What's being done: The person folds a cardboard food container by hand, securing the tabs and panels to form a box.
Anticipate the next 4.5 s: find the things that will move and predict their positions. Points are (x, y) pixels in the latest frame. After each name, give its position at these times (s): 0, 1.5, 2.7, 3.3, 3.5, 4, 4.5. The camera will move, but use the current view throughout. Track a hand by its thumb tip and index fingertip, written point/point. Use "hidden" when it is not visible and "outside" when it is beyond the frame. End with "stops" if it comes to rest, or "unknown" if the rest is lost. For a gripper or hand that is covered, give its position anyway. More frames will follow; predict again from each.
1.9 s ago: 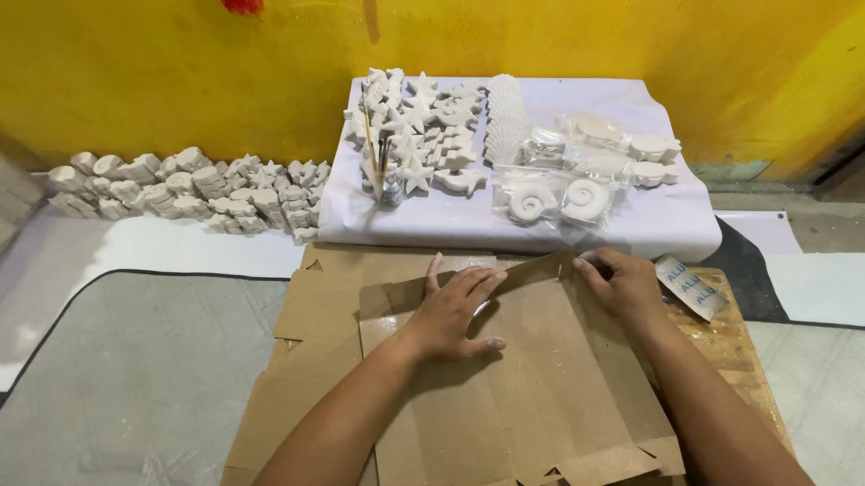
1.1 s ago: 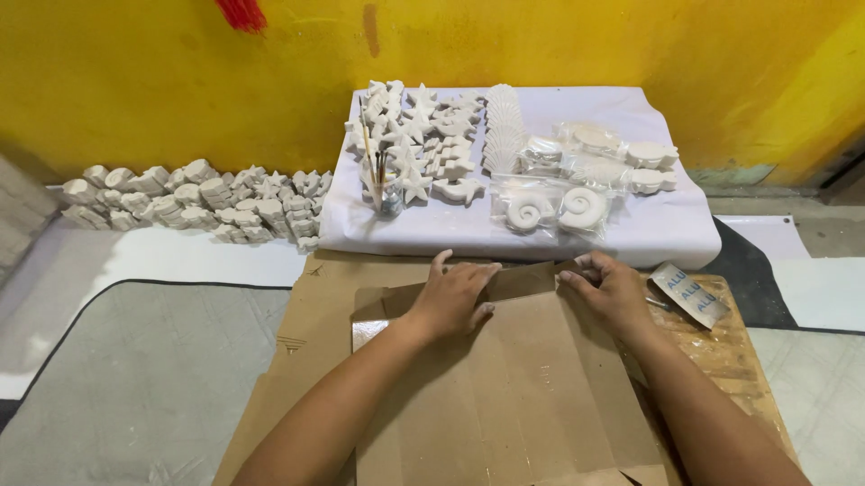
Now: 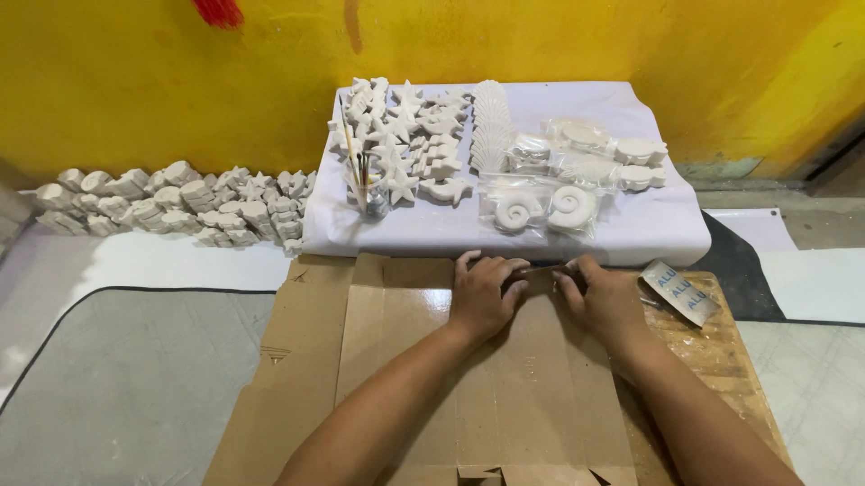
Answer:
left hand: (526, 283)/(526, 264) (531, 283)/(538, 243) (528, 284)/(534, 261) (526, 291)/(536, 277) (534, 286)/(543, 269) (505, 290)/(512, 254) (472, 288)/(473, 281)
right hand: (560, 279)/(570, 271) (560, 276)/(562, 272) (565, 272)/(564, 262) (560, 275)/(553, 272) (555, 276)/(550, 273) (552, 286)/(544, 277) (556, 282)/(552, 273)

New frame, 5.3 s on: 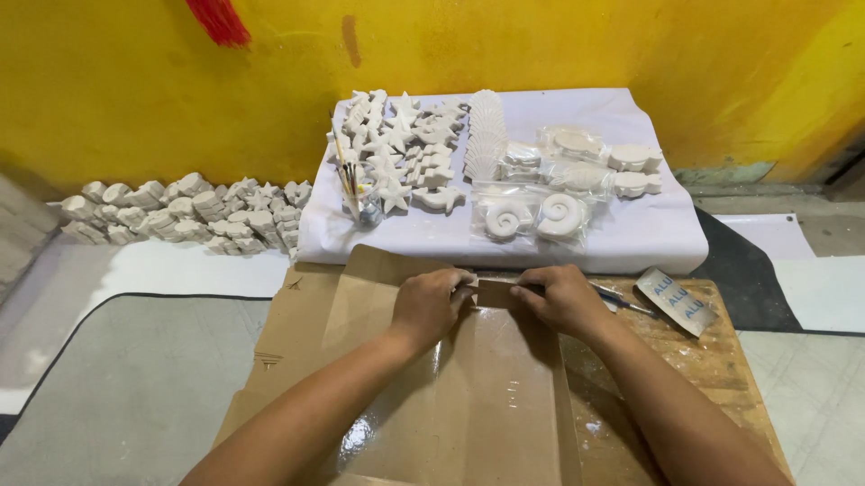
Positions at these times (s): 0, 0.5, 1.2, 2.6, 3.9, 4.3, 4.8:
brown cardboard food container: (454, 383) (452, 385) (452, 387) (457, 385) (460, 392) (478, 393) (478, 395)
left hand: (469, 292)/(471, 278) (466, 291)/(470, 290) (470, 291)/(470, 281) (349, 248)/(406, 282) (439, 275)/(457, 281) (446, 281)/(458, 292) (459, 280)/(465, 294)
right hand: (515, 291)/(512, 287) (512, 293)/(507, 286) (517, 284)/(513, 279) (515, 294)/(511, 284) (511, 300)/(505, 292) (504, 306)/(503, 300) (509, 322)/(509, 308)

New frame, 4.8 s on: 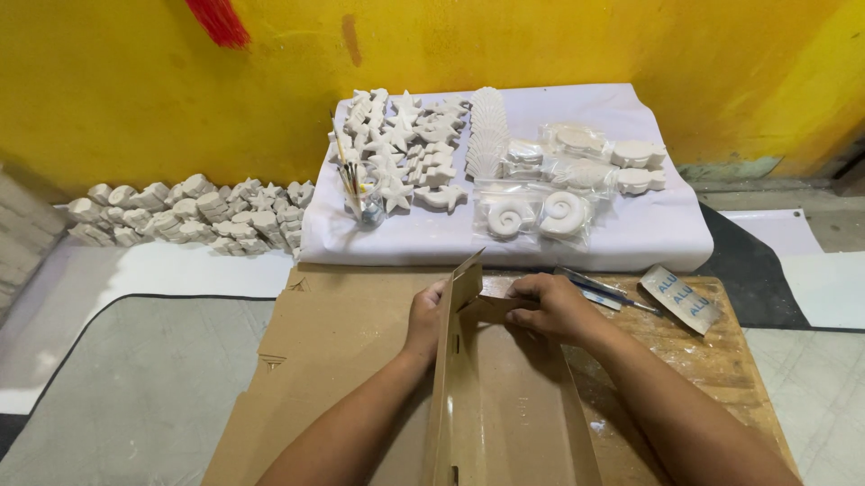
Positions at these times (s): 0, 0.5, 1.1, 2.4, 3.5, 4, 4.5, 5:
brown cardboard food container: (480, 392) (468, 392) (463, 397) (467, 413) (466, 412) (464, 409) (476, 404) (479, 405)
left hand: (460, 278)/(467, 292) (476, 295)/(479, 289) (474, 303)/(476, 301) (473, 320)/(475, 322) (478, 317)/(474, 327) (482, 301)/(471, 324) (475, 304)/(486, 306) (475, 313)/(482, 313)
right hand: (510, 319)/(511, 305) (509, 309)/(505, 300) (498, 299)/(492, 294) (488, 310)/(489, 305) (459, 330)/(461, 323) (455, 331)/(443, 324) (473, 318)/(470, 320) (480, 328)/(472, 318)

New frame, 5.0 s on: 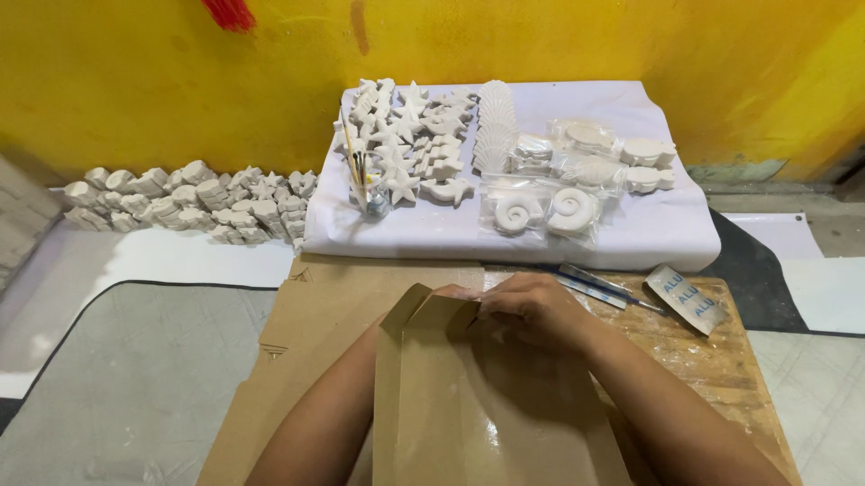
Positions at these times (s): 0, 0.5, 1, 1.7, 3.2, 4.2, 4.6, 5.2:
brown cardboard food container: (484, 402) (485, 397) (499, 391) (494, 384) (515, 371) (484, 304) (485, 268) (481, 280)
left hand: (480, 309)/(487, 310) (483, 314)/(485, 315) (478, 299)/(473, 309) (480, 304)/(477, 307) (478, 288)/(487, 285) (388, 235)/(435, 242) (371, 231)/(394, 219) (351, 231)/(385, 222)
right hand: (486, 325)/(480, 314) (492, 317)/(493, 325) (502, 302)/(504, 308) (503, 301)/(503, 301) (514, 295)/(517, 296) (559, 263)/(564, 262) (568, 274)/(573, 274) (569, 283)/(588, 300)

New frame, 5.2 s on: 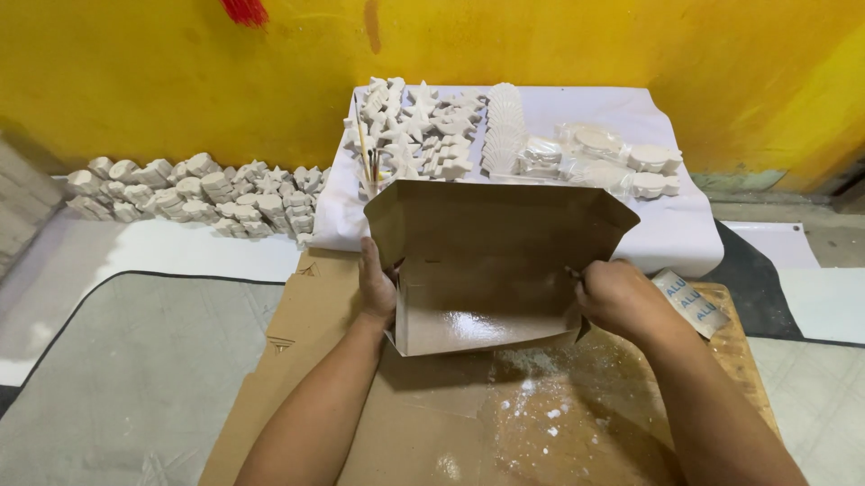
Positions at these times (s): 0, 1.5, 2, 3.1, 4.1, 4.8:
brown cardboard food container: (489, 279) (490, 283) (474, 272) (479, 269) (506, 269) (516, 271)
left hand: (360, 227)/(394, 219) (369, 257)/(383, 242) (354, 230)/(372, 221) (349, 231)/(377, 222) (390, 255)/(379, 237) (446, 310)/(459, 285)
right hand: (577, 285)/(595, 303) (573, 304)/(577, 315) (580, 295)/(566, 301) (580, 301)/(569, 289) (458, 355)/(472, 352) (501, 332)/(509, 328)

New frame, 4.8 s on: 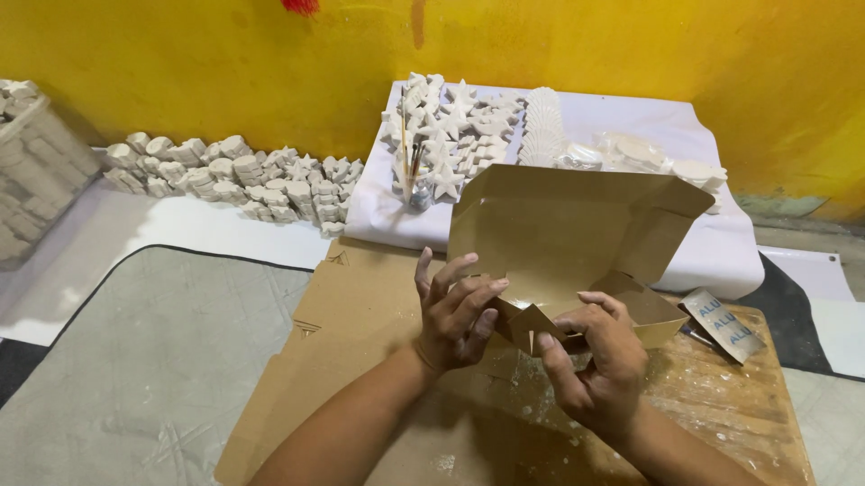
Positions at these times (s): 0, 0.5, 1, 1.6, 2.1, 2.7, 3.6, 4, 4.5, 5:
left hand: (491, 309)/(505, 286) (489, 301)/(503, 277) (503, 320)/(508, 299) (496, 321)/(503, 324) (498, 321)/(499, 325) (497, 310)/(494, 318) (499, 311)/(501, 317) (503, 312)/(502, 317) (510, 314)/(510, 320) (466, 288)/(462, 286)
right hand: (549, 337)/(557, 333) (555, 329)/(565, 334) (527, 337)/(538, 309) (510, 365)/(509, 356) (510, 360)/(514, 346) (520, 341)/(529, 340) (511, 332)/(520, 312) (518, 328)/(525, 309) (516, 336)/(520, 322) (507, 343)/(514, 341)

